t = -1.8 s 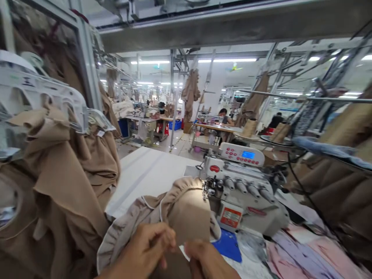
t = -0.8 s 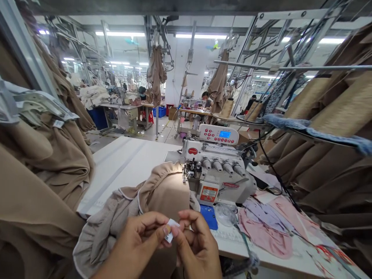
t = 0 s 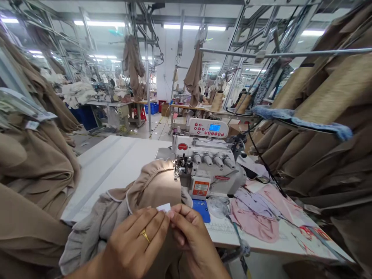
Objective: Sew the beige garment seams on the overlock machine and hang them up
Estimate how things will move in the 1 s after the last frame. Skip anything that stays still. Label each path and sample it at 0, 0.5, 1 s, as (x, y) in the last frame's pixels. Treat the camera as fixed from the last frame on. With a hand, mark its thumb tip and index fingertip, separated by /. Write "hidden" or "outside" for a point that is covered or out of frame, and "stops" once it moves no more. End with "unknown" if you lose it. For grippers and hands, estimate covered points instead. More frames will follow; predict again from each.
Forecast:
beige garment with ruffled trim: (144, 203) (154, 218) (157, 217)
small white fabric label: (164, 208) (173, 186) (173, 185)
left hand: (160, 236)/(169, 222) (172, 193)/(173, 191) (169, 195)/(173, 192)
right hand: (169, 211)/(171, 218) (177, 203)/(181, 202) (176, 208)/(181, 207)

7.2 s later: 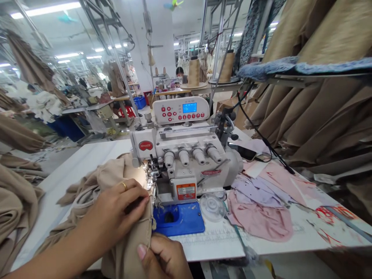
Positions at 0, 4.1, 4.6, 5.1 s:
beige garment with ruffled trim: (113, 200) (112, 188) (105, 204) (95, 195)
left hand: (147, 197)/(150, 198) (141, 199)/(145, 192) (80, 195)/(85, 186) (139, 198)/(143, 197)

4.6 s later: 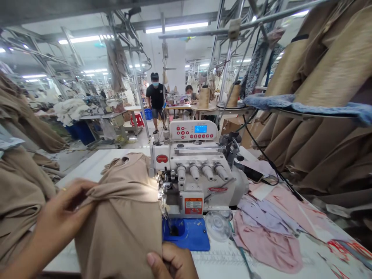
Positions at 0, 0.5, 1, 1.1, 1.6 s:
beige garment with ruffled trim: (121, 208) (117, 198) (119, 190) (119, 190) (124, 191)
left hand: (103, 196)/(107, 189) (153, 205)/(156, 205) (155, 198)/(155, 204) stops

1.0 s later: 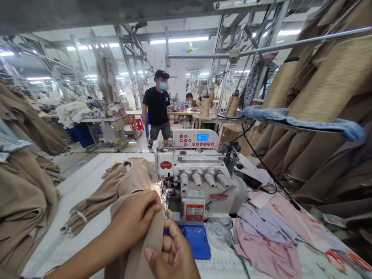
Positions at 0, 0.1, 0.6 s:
right hand: (148, 246)/(157, 224) (142, 248)/(159, 212) (150, 254)/(170, 215)

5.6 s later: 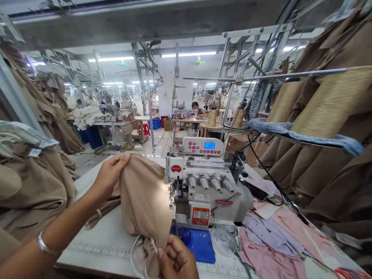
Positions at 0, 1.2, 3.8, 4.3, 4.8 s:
beige garment with ruffled trim: (142, 203) (135, 184) hidden hidden (112, 269)
left hand: (131, 154)/(134, 154) (160, 222)/(171, 220) unknown

